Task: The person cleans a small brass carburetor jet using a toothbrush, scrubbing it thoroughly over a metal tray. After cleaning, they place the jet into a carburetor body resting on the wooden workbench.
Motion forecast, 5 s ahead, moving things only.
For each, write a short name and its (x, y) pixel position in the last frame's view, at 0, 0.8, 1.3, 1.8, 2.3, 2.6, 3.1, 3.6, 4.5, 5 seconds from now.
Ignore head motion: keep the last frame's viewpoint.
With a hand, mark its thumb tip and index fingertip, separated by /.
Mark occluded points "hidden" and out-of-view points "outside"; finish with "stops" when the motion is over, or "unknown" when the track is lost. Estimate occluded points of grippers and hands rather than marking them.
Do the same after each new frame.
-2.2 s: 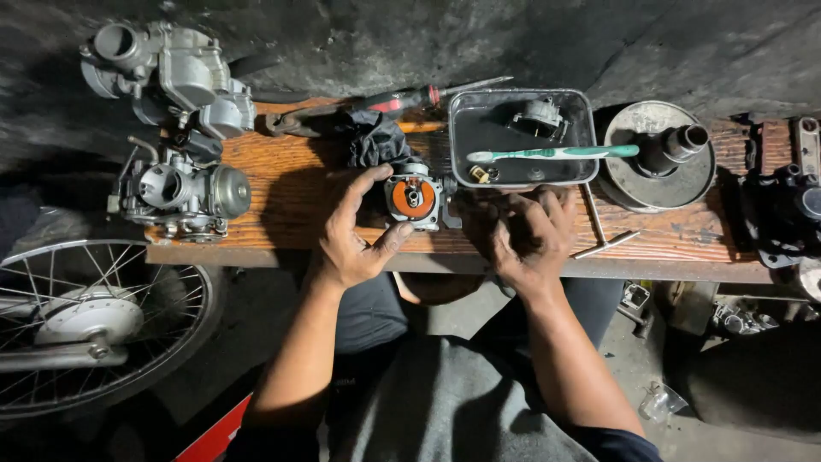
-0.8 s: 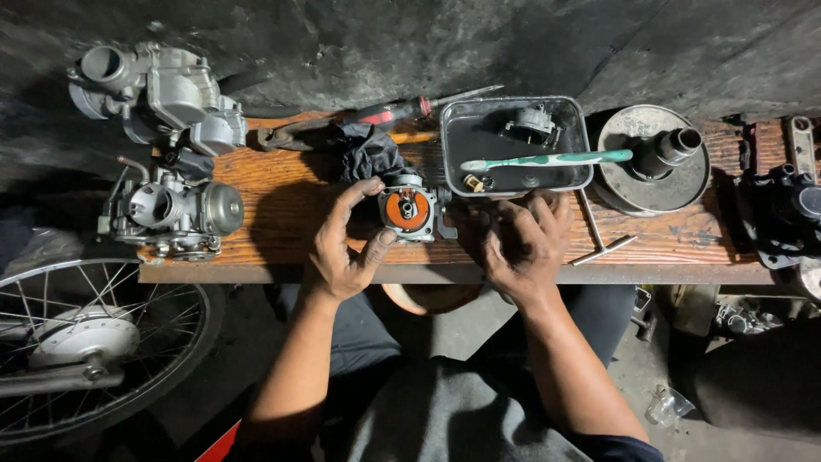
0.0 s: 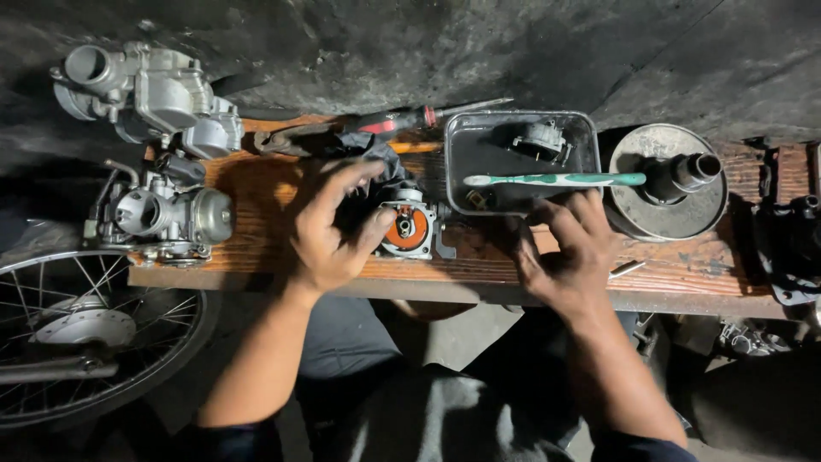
green and white toothbrush: (555, 180) (555, 180) (555, 180) (555, 180) (555, 180) (555, 180) (555, 180) (555, 180) (555, 180) (522, 184)
small slender brass carburetor jet: hidden hidden hidden hidden hidden hidden hidden hidden (495, 117) (472, 123)
left hand: (395, 211)/(382, 165) (458, 120)/(464, 108) (459, 125)/(461, 116) (457, 123)/(457, 119) (455, 121)/(458, 117) (457, 123)/(460, 120) (454, 121)/(458, 120) (453, 121)/(457, 120) (470, 141)/(486, 103) (474, 134)/(480, 118)
right hand: (527, 225)/(529, 218) (485, 192)/(499, 190) (462, 202)/(489, 179) (462, 203)/(494, 178) (469, 197)/(487, 180) (473, 198)/(492, 184) (466, 201)/(489, 180) (467, 197)/(467, 165) (527, 147)/(518, 124) (533, 198)/(532, 185)

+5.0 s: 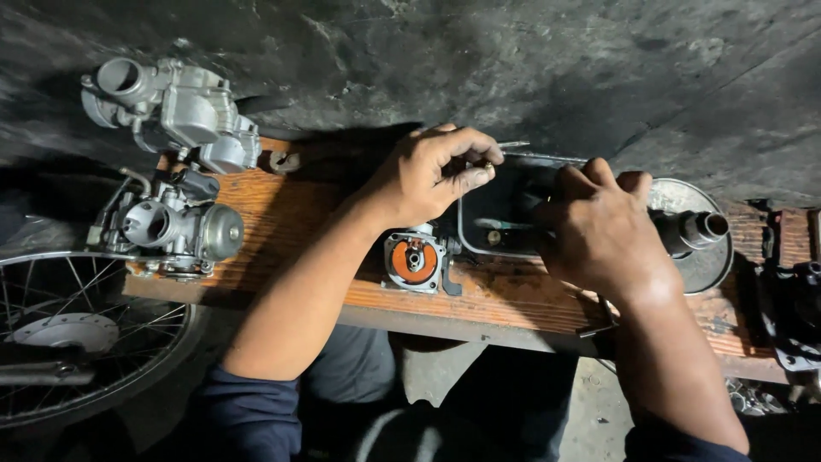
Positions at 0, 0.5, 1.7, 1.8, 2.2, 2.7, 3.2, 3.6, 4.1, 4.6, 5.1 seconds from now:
green and white toothbrush: (532, 227) (557, 189) (558, 165) (568, 159) (547, 174) (564, 164) (548, 170) (569, 157) (552, 166) (551, 171) (565, 158)
small slender brass carburetor jet: (489, 164) (486, 148) (491, 160) (493, 158) (497, 163) (491, 165) (487, 169) (490, 161) (495, 158) (493, 157) (486, 155)
left hand: (490, 175)/(497, 161) (485, 162)/(497, 141) (492, 185)/(503, 146) (489, 180)/(499, 142) (499, 191)/(507, 148) (494, 189)/(498, 154) (498, 193)/(496, 155) (495, 181)/(497, 147) (497, 179)/(504, 147) (495, 177)/(505, 148) (488, 167)/(499, 141)
right hand: (541, 241)/(541, 228) (574, 204)/(569, 190) (572, 181)/(567, 158) (583, 172)/(580, 153) (560, 186)/(550, 168) (579, 181)/(574, 158) (561, 185)/(553, 164) (580, 168)/(577, 152) (564, 179)/(559, 162) (563, 183)/(557, 165) (574, 170)/(570, 154)

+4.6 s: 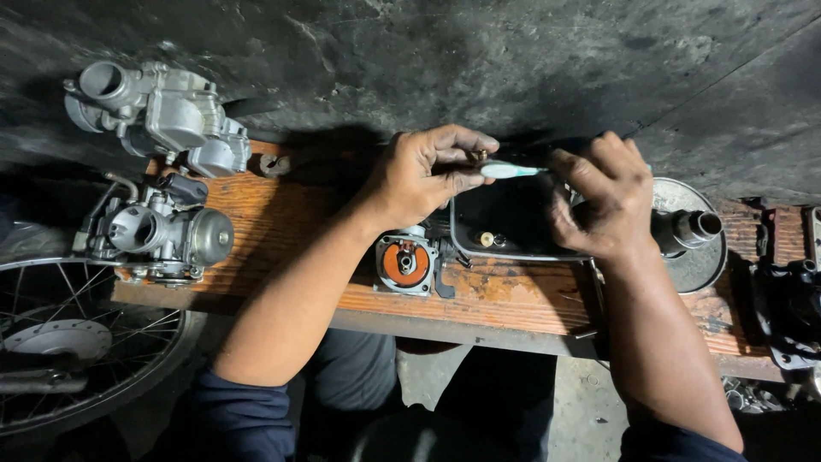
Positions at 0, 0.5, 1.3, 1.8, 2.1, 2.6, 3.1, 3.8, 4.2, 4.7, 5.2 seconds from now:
green and white toothbrush: (543, 171) (556, 157) (553, 159) (534, 172) (551, 160) (535, 170) (550, 161) (548, 163) (550, 162) (553, 158) (546, 160)
right hand: (554, 183)/(549, 165) (565, 170)/(561, 153) (563, 172)/(559, 155) (544, 178)/(536, 168) (562, 173)/(558, 157) (542, 180)/(540, 167) (560, 173)/(556, 158) (559, 174)/(551, 162) (558, 170)/(553, 158) (561, 168)/(557, 154) (554, 169)/(552, 157)

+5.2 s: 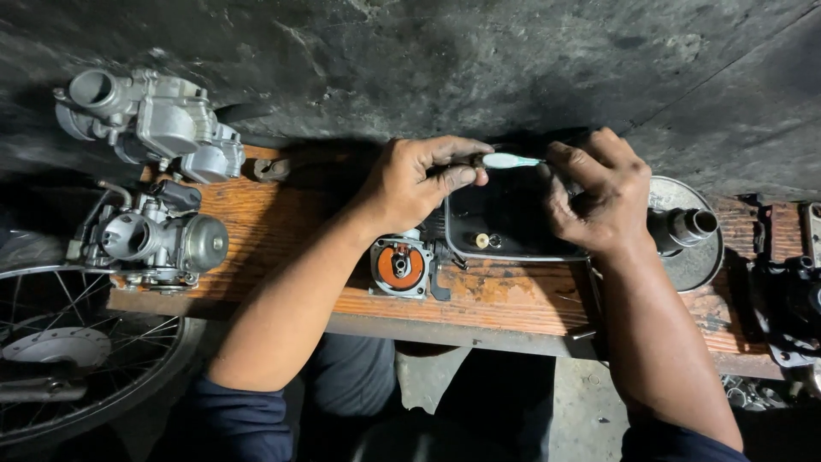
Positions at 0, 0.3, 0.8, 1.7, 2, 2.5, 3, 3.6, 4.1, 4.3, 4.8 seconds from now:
green and white toothbrush: (540, 162) (550, 157) (549, 155) (543, 159) (538, 163) (546, 158) (542, 164) (540, 167) (533, 179) stops
left hand: (477, 171)/(493, 152) (474, 169)/(488, 146) (475, 170)/(486, 145) (482, 180)/(482, 139) (485, 187)/(484, 145) (485, 194)/(484, 155) (483, 194)/(482, 154) (486, 195)/(484, 156) (484, 197)/(488, 157) (483, 193)/(485, 154) (477, 183)/(487, 149)
right hand: (548, 171)/(546, 159) (554, 169)/(554, 155) (559, 166)/(554, 152) (553, 166)/(547, 155) (547, 169)/(542, 158) (552, 164)/(550, 156) (545, 171)/(542, 161) (545, 172)/(541, 164) (540, 183)/(536, 175) stops

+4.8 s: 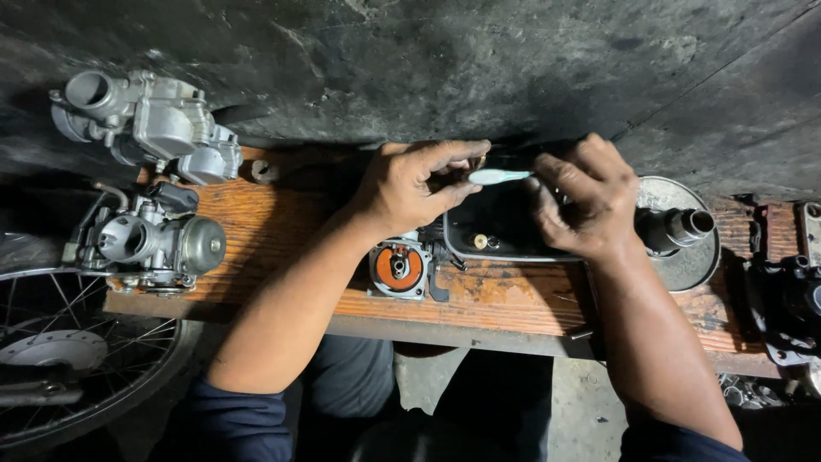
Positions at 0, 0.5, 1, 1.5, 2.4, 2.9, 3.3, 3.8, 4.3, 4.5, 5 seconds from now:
green and white toothbrush: (530, 175) (531, 170) (534, 171) (529, 173) (528, 174) (527, 173) (527, 174) (526, 174) (533, 169) (543, 160) (533, 167)
right hand: (535, 182)/(534, 170) (537, 176)/(536, 169) (540, 178)/(540, 166) (533, 176)/(532, 170) (531, 178)/(532, 169) (532, 177)/(532, 171) (534, 176)/(532, 170) (533, 176)/(530, 169) (539, 175)/(536, 164) (554, 166)/(550, 159) (539, 176)/(539, 165)

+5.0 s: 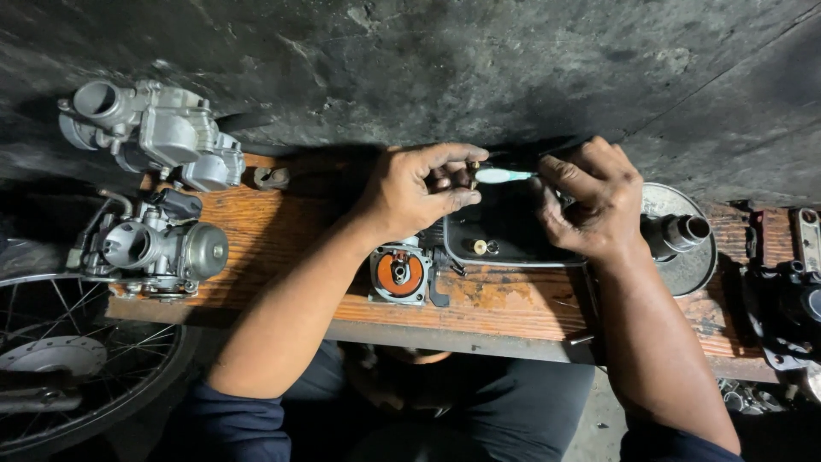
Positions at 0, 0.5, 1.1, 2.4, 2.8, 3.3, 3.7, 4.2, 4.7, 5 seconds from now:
green and white toothbrush: (532, 175) (528, 182) (538, 172) (543, 164) (526, 177) (535, 171) (552, 157) (536, 165) (528, 177) (541, 162)
right hand: (538, 183)/(538, 172) (536, 190)/(532, 179) (551, 183)/(546, 170) (553, 175)/(552, 160) (532, 184)/(529, 171) (546, 182)/(543, 167) (561, 168)/(558, 153) (548, 174)/(543, 161) (539, 186)/(534, 174) (550, 173)/(546, 158)

